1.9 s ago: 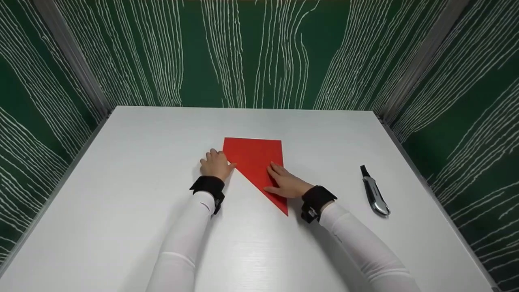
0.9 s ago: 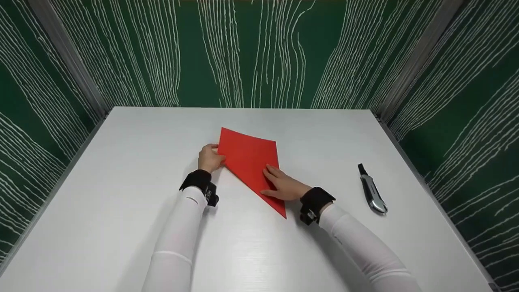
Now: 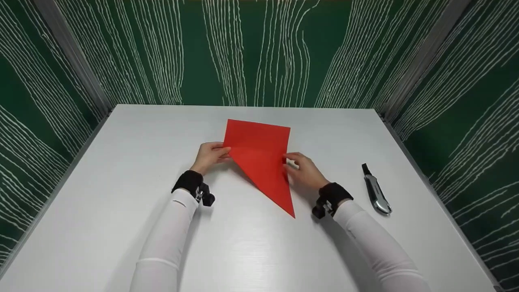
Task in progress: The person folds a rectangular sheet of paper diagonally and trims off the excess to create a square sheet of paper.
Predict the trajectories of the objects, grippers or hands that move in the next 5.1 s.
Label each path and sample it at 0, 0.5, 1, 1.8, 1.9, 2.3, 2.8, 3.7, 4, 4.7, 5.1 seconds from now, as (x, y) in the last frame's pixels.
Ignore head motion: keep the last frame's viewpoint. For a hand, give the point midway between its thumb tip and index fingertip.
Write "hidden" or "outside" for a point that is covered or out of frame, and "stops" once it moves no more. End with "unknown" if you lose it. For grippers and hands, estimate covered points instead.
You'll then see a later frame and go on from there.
red sheet of paper: (263, 157) (267, 158) (269, 160) (268, 166) (268, 167) (267, 169) (270, 178) stops
left hand: (240, 146) (242, 146) (246, 150) (248, 156) (247, 157) (244, 158) (243, 158) (247, 155) (245, 153) (259, 154) (277, 158)

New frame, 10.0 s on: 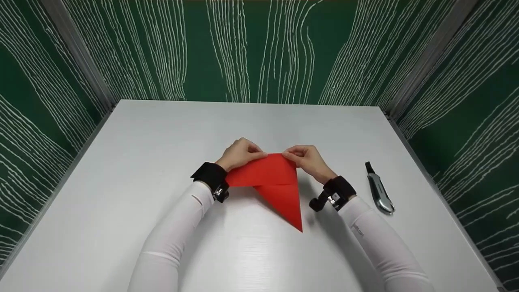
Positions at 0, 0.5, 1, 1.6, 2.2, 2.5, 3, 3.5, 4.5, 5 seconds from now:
red sheet of paper: (272, 178) (278, 179) (279, 180) (279, 183) (287, 189) (289, 189) (291, 189) (291, 189) (288, 192) (274, 189)
left hand: (276, 155) (268, 156) (262, 158) (266, 160) (277, 162) (277, 163) (270, 162) (264, 162) (259, 164) (246, 164)
right hand: (293, 154) (298, 154) (302, 154) (301, 161) (285, 164) (283, 164) (285, 163) (286, 164) (292, 168) (302, 169)

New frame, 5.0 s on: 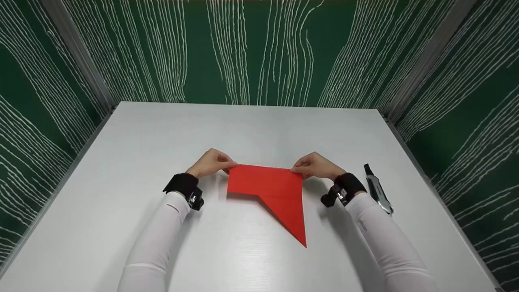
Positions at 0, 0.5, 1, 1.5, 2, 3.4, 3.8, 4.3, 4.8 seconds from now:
red sheet of paper: (274, 191) (275, 192) (268, 192) (262, 188) (252, 187) (244, 189) stops
left hand: (247, 165) (246, 166) (241, 165) (246, 154) (263, 170) (267, 170) (271, 166) (270, 161) (269, 159)
right hand: (302, 171) (304, 172) (301, 172) (296, 174) (289, 182) (272, 179) stops

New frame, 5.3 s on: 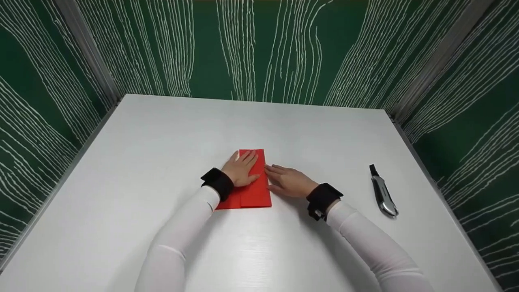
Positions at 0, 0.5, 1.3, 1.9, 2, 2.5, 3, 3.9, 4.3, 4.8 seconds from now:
red sheet of paper: (247, 187) (247, 186) (246, 186) (252, 181) (255, 180) (260, 176) stops
left hand: (269, 164) (256, 180) (256, 180) (263, 176) (265, 175) stops
right hand: (277, 178) (277, 178) (277, 186) (274, 183) (276, 182) (279, 179) (308, 164) (390, 190) stops

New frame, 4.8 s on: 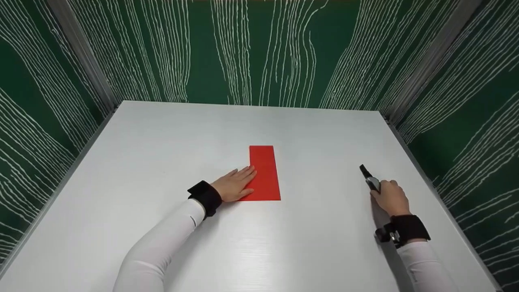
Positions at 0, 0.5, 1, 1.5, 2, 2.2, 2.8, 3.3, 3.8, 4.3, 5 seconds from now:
silver and black utility knife: (377, 188) (351, 184) (318, 192) (289, 211) (279, 216) (278, 216) (278, 215) (278, 214) (282, 214) (288, 215) (292, 218)
right hand: (386, 191) (360, 186) (328, 196) (301, 215) (292, 220) (291, 220) (291, 220) (291, 221) (295, 220) (300, 221) (302, 223)

